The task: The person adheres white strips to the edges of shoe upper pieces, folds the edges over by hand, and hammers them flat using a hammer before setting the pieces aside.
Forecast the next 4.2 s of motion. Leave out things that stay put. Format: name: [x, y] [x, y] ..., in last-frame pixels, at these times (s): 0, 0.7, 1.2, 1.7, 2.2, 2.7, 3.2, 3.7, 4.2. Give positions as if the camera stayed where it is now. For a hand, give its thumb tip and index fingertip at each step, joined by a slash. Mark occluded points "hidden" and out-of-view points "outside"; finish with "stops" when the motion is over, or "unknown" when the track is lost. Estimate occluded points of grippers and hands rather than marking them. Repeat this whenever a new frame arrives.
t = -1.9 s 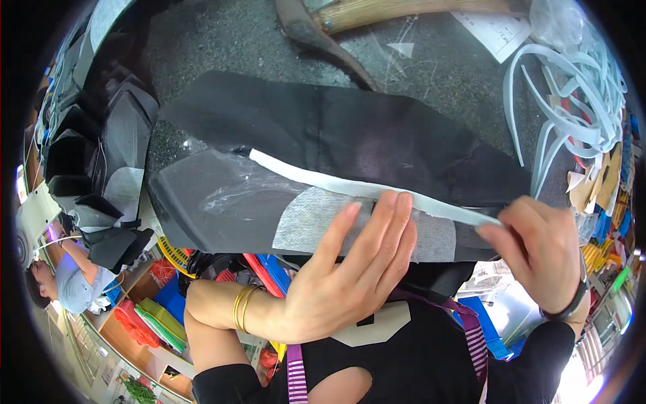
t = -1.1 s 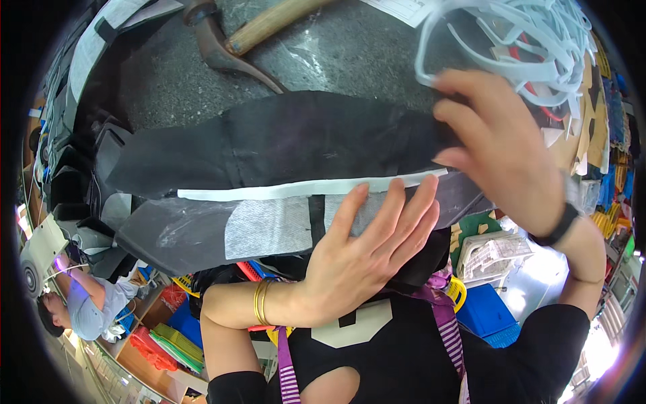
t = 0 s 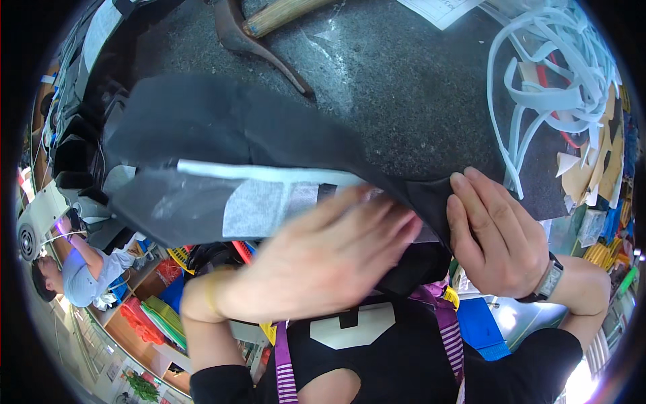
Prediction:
black shoe upper with grey lining: [298, 172] [314, 193] [343, 209] [348, 224] [346, 225] [349, 224] [364, 269] stops
white strip: [298, 176] [264, 198] [260, 185] hidden hidden hidden hidden hidden hidden
black shoe upper with grey lining: hidden hidden hidden hidden hidden hidden [140, 5] [106, 202] hidden
black shoe upper with grey lining: hidden hidden hidden hidden hidden hidden outside [165, 55] hidden
left hand: [373, 265]/[394, 230] [284, 264]/[299, 239] [269, 269]/[281, 248] [224, 202]/[205, 176] [223, 229]/[224, 210] [272, 266]/[290, 233] unknown
right hand: [465, 214]/[467, 203] [436, 259]/[432, 242] [361, 249]/[337, 215] [340, 249]/[327, 237] [325, 260]/[331, 262] [359, 271]/[343, 245] [228, 227]/[215, 209] [201, 30]/[203, 18] [154, 213]/[80, 170]

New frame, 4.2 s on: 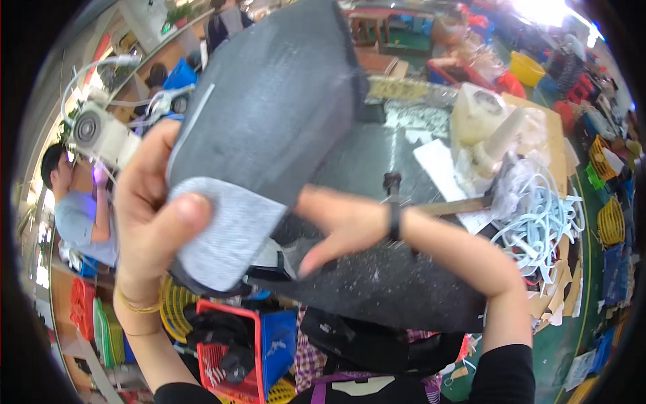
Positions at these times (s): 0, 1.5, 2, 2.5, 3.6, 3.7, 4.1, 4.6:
wooden-handled hammer: [424, 210] [472, 307] [480, 277] [489, 270] [449, 305] [448, 306] [435, 323] [394, 325]
black shoe upper with grey lining: [247, 162] [368, 316] [365, 316] [390, 309] [365, 317] [368, 318] [375, 322] [359, 324]
left hand: [198, 199]/[199, 125] [413, 294]/[421, 273] [408, 287]/[413, 280] [395, 303]/[408, 287] [361, 309]/[374, 298] [359, 314]/[373, 303] [364, 310]/[366, 304] [340, 328]/[335, 322]
right hand: [305, 265]/[269, 195] [462, 315]/[454, 289] [464, 287]/[458, 279] [480, 275]/[478, 261] [434, 307]/[435, 295] [438, 306]/[438, 292] [427, 319]/[427, 300] [387, 324]/[382, 303]

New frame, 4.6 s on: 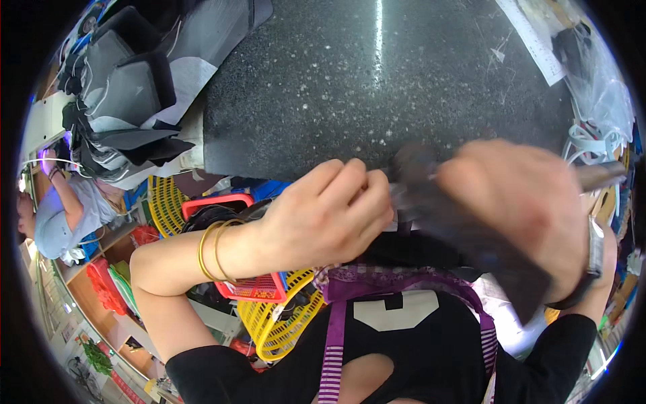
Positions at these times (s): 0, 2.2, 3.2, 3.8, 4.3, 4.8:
wooden-handled hammer: [474, 230] [486, 149] [410, 13] stops
black shoe upper with grey lining: [396, 207] [435, 181] [410, 120] [480, 114] [443, 123] [426, 125]
white strip: hidden hidden hidden [566, 202] [507, 180] [457, 178]
left hand: [364, 215]/[356, 207] [343, 196]/[359, 158] [351, 166]/[397, 142] [485, 225]/[510, 206] [369, 180]/[402, 146] [390, 209]/[390, 153]
right hand: [458, 222]/[455, 185] [458, 135]/[433, 121] [533, 158]/[545, 116] [562, 186]/[564, 176] [493, 160]/[469, 163] [406, 133]/[406, 142]

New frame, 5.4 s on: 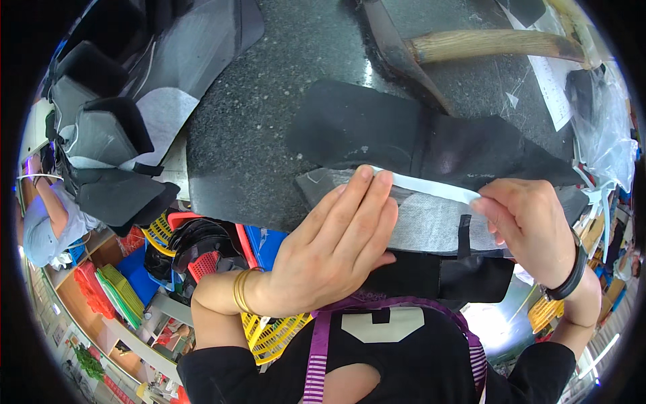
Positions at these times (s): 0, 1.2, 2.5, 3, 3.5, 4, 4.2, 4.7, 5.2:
black shoe upper with grey lining: [434, 182] [400, 183] [417, 173] [411, 171] [411, 177] [411, 202] [416, 229] [420, 238] [415, 235]
white strip: [459, 194] [426, 202] [401, 179] [405, 175] [398, 161] [374, 177] hidden hidden hidden
left hand: [389, 257]/[388, 203] [441, 266]/[463, 243] [441, 253]/[468, 240] [470, 256]/[485, 236] [390, 245]/[413, 217] [341, 262]/[379, 224] [344, 269]/[360, 240] [310, 187]/[300, 149] [304, 239]/[327, 205]
right hand: [478, 212]/[490, 208] [507, 241]/[519, 239] [509, 218]/[528, 197] [520, 216]/[521, 199] [490, 273]/[495, 256] [481, 266]/[472, 233] [446, 257]/[449, 224] [411, 243]/[410, 234] [406, 271]/[414, 267]

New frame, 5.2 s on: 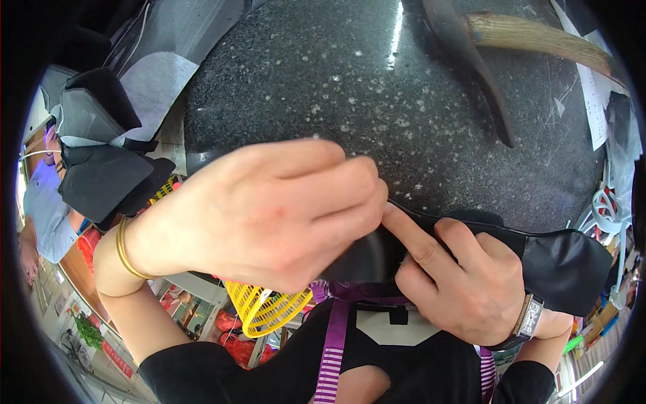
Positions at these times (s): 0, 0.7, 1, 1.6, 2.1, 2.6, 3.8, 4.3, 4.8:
black shoe upper with grey lining: [444, 240] [456, 240] [451, 240] [471, 227] [467, 213] [439, 228] [440, 220] [442, 228] [465, 221]
left hand: [322, 231]/[353, 197] [300, 230]/[320, 215] [367, 239]/[415, 224] [464, 212]/[469, 194] [436, 264]/[462, 233] [316, 180]/[317, 138] [327, 132]/[326, 109] [324, 250]/[369, 228] [380, 246]/[431, 222]
right hand: [426, 274]/[435, 273] [410, 257]/[393, 225] [463, 263]/[461, 234] [487, 262]/[493, 235] [489, 267]/[474, 240] [439, 266]/[431, 241] [395, 235]/[383, 214] [447, 297]/[427, 267] [444, 252]/[444, 238]

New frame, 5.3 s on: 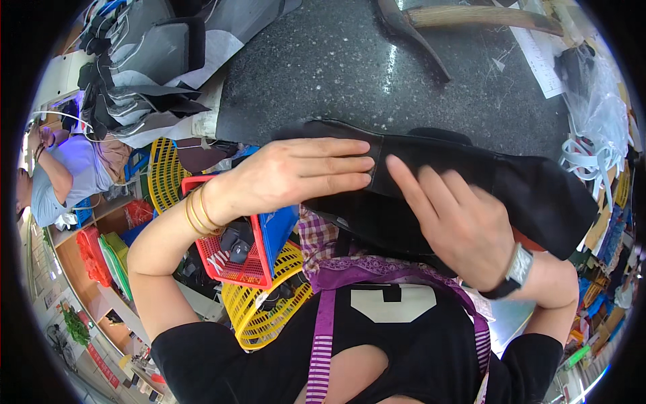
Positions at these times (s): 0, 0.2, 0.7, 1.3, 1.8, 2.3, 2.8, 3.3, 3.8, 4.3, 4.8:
wooden-handled hammer: [416, 19] [416, 19] [416, 19] [416, 19] [478, 21] [467, 16] hidden [550, 206] [541, 214] [556, 181] [553, 188]
black shoe upper with grey lining: [434, 170] [430, 169] [441, 165] [421, 230] [397, 225] stops
black shoe upper with grey lining: outside outside outside outside outside hidden [396, 151] [429, 168] [426, 173] [412, 168] [473, 179]
left hand: [327, 187]/[359, 174] [317, 182]/[344, 171] [372, 199]/[399, 169] [387, 180]/[407, 171] outside unknown
right hand: [428, 207]/[399, 163] [420, 200]/[377, 162] [503, 199]/[496, 166] [473, 240]/[464, 215] [429, 43]/[398, 10] [420, 11]/outside unknown

